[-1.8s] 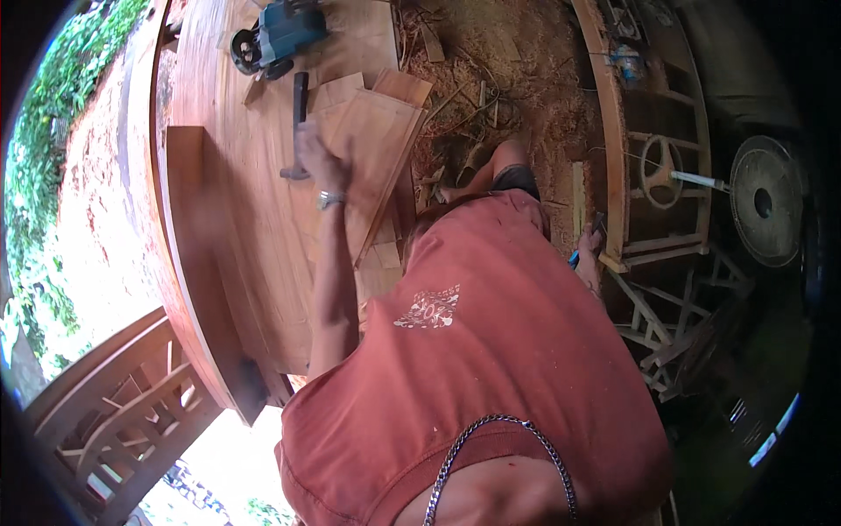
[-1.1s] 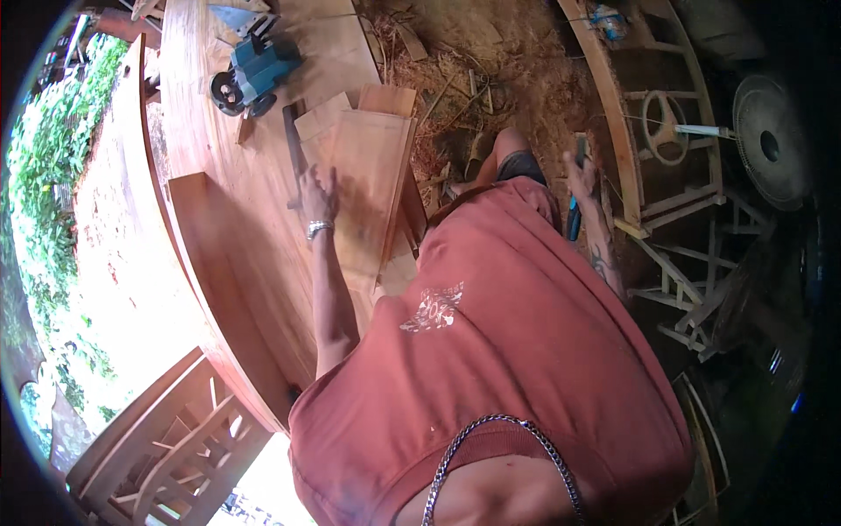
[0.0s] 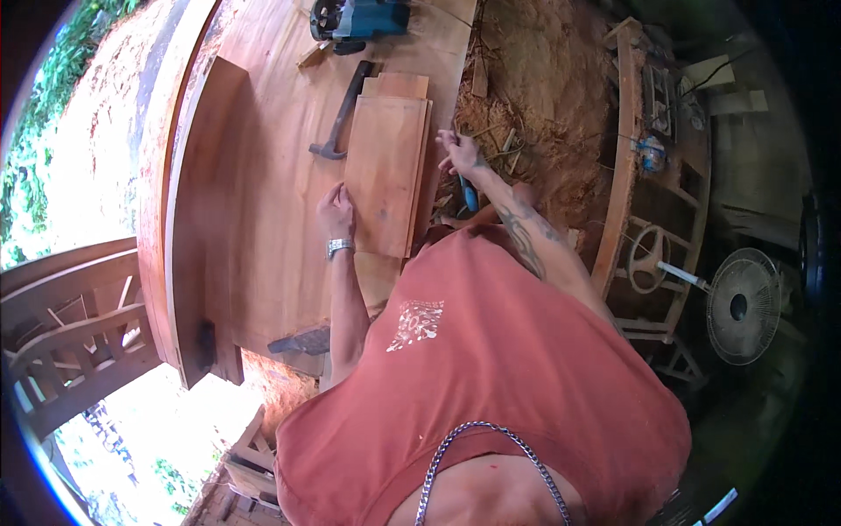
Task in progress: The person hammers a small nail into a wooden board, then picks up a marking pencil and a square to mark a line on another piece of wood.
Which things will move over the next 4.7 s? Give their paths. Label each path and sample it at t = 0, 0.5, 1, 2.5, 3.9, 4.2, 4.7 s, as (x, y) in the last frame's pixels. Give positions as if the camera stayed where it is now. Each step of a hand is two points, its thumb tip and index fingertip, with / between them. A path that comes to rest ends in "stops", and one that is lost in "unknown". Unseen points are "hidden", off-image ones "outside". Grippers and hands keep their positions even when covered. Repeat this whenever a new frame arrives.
black claw hammer: (343, 113) (343, 113) (343, 113) (469, 217) (512, 166) (516, 97) (481, 39)
blue-handled chisel: (465, 181) (460, 215) (315, 143) (407, 124) (458, 65) (440, 67) (437, 71)
left hand: (344, 190)/(345, 186) (459, 217)/(472, 194) (321, 149)/(307, 146) (439, 130)/(439, 115) (470, 83)/(464, 66) (454, 80)/(449, 65) (452, 84)/(448, 70)
right hand: (441, 132)/(438, 131) (451, 168)/(425, 188) (524, 197)/(507, 207) (491, 243)/(496, 229) (519, 206)/(519, 206) (514, 132)/(524, 141) (502, 42)/(523, 34)

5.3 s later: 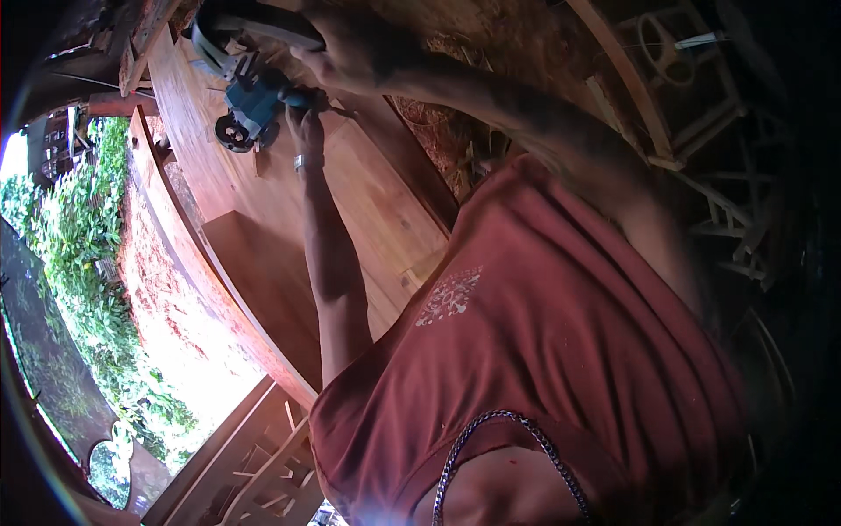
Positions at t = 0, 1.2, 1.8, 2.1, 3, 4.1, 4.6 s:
black claw hammer: (256, 24) (456, 72) (297, 68) (334, 101) (202, 51) (339, 66) (353, 128)
blue-handled chisel: (306, 101) (309, 109) (322, 108) (324, 120) (325, 117) (335, 129) (338, 150)
left hand: (319, 100)/(310, 92) (327, 90)/(323, 105) (333, 102)/(336, 107) (324, 100)/(327, 101) (343, 97)/(338, 110) (351, 109)/(353, 122) (335, 119)/(335, 116)
right hand: (297, 56)/(302, 31) (466, 98)/(477, 93) (330, 102)/(325, 71) (370, 113)/(367, 92) (292, 62)/(278, 20) (382, 96)/(377, 71) (398, 129)/(383, 111)

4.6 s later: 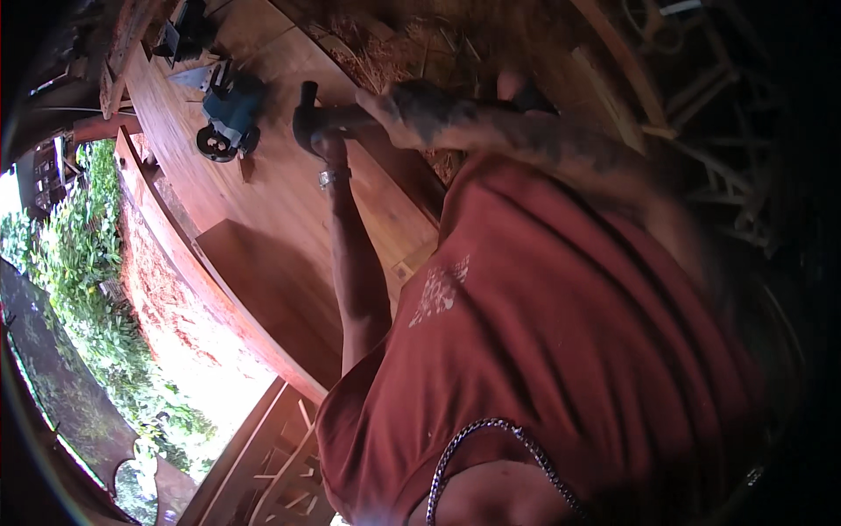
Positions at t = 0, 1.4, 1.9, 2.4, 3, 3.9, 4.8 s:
black claw hammer: (336, 118) (366, 85) (367, 65) (359, 142) (380, 77) (268, 76) (370, 109)
blue-handled chisel: (326, 139) (300, 125) (337, 149) (340, 154) (343, 161) (356, 148) (326, 159)
left hand: (321, 109)/(321, 105) (300, 98)/(310, 107) (351, 124)/(357, 143) (351, 124)/(346, 118) (358, 135)/(362, 150) (371, 131)/(367, 142) (319, 141)/(332, 151)
right hand: (383, 117)/(367, 99) (417, 109)/(405, 95) (410, 94)/(403, 71) (410, 137)/(395, 121) (430, 105)/(422, 86) (341, 116)/(325, 90) (412, 130)/(406, 117)

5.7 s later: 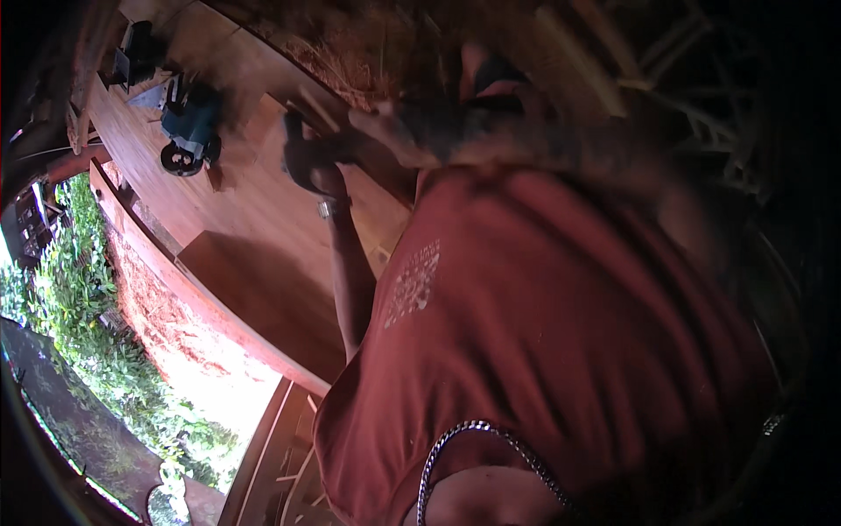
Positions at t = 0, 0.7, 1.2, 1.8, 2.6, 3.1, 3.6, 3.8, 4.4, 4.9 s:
black claw hammer: (328, 149) (240, 123) (318, 114) (354, 162) (322, 106) (344, 158) (386, 61) (402, 76) (282, 117) (346, 151)
blue-handled chisel: hidden (333, 166) (314, 172) (314, 168) (315, 162) (313, 171) (312, 180) (319, 187) (322, 188) (312, 206)
left hand: (313, 147)/(317, 142) (350, 146)/(350, 148) (313, 154)/(319, 160) (357, 157)/(355, 156) (324, 132)/(332, 141) (347, 141)/(343, 146) (302, 161)/(313, 169) (321, 162)/(332, 175) (330, 166)/(340, 179) (309, 185)/(318, 185)
right hand: (383, 141)/(362, 124) (331, 135)/(305, 100) (375, 131)/(359, 111) (390, 149)/(361, 132) (382, 122)/(370, 106) (372, 147)/(358, 123) (413, 91)/(405, 70) (435, 90)/(427, 72) (331, 124)/(325, 105) (393, 133)/(373, 122)

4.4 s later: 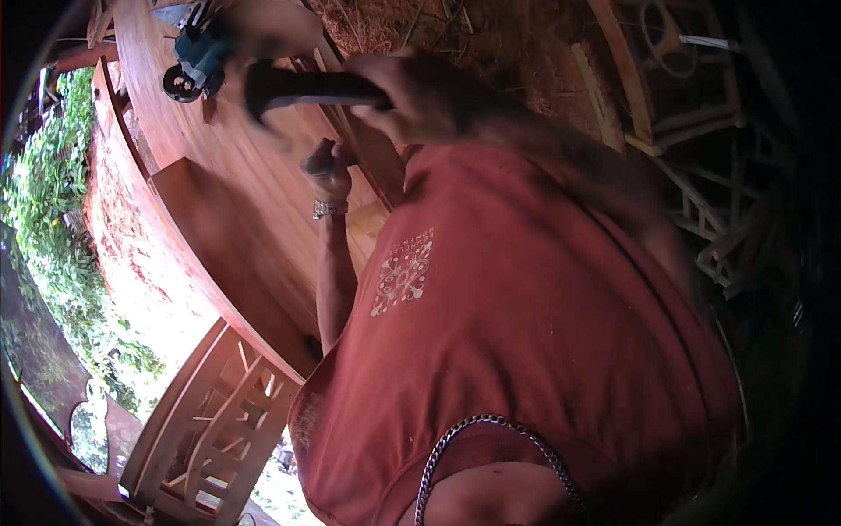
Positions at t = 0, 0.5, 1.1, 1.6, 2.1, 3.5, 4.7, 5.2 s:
black claw hammer: (310, 88) (360, 137) (381, 108) (345, 164) (333, 127) (348, 199) (352, 207) (338, 161)
blue-handled chisel: (322, 160) (306, 175) (332, 174) (325, 184) (317, 189) (334, 195) (327, 212) (322, 203)
left hand: (336, 142)/(342, 156) (309, 153)/(318, 155) (339, 155)/(347, 168) (324, 160)/(320, 160) (321, 164)/(330, 170) (327, 178)/(327, 176) (322, 196)/(328, 194) (329, 180)/(336, 187)
right hand: (359, 112)/(359, 89) (413, 132)/(397, 116) (423, 130)/(407, 98) (387, 160)/(374, 151) (380, 143)/(373, 126) (364, 192)/(351, 181) (396, 191)/(382, 185) (387, 165)/(377, 150)

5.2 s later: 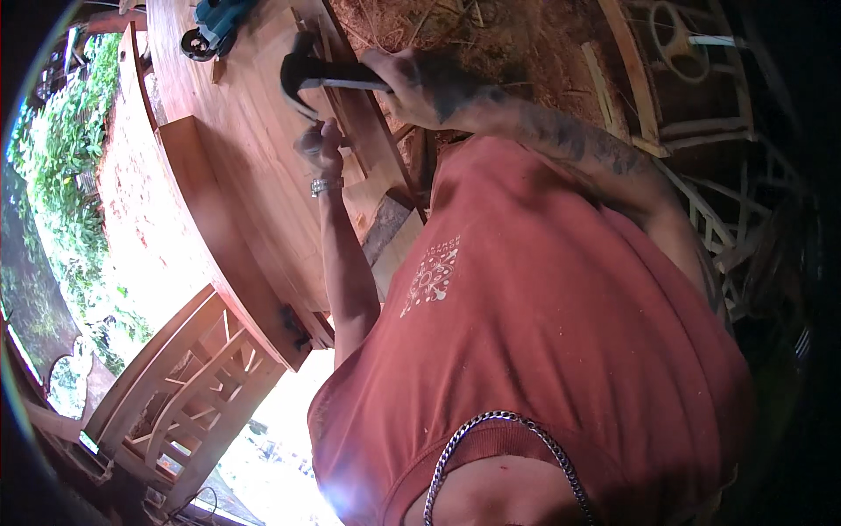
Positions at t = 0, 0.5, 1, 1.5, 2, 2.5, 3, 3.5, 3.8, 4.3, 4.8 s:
black claw hammer: (331, 75) (291, 143) (350, 56) (304, 123) (339, 56) (291, 111) (463, 66) (557, 135) (567, 145) (528, 129) (378, 202)
blue-handled chisel: (317, 143) (320, 159) (308, 135) (306, 133) (305, 130) (297, 136) (289, 142) (313, 206) (313, 206) (390, 214) (358, 219)
left hand: (327, 120)/(334, 130) (330, 125)/(334, 127) (302, 114)/(313, 121) (326, 109)/(328, 113) (298, 108)/(311, 120) (322, 108)/(326, 112) (276, 120)/(286, 133) (364, 165)/(361, 145) (381, 173)/(376, 170) (391, 215)/(387, 207) (366, 229)/(351, 226)
right hand: (383, 86)/(373, 68) (345, 119)/(339, 106) (394, 79)/(385, 55) (360, 111)/(350, 94) (386, 77)/(382, 59) (352, 99)/(340, 82) (487, 85)/(483, 67) (564, 152)/(567, 145) (570, 166)/(573, 163) (541, 146)/(541, 130) (403, 201)/(399, 196)

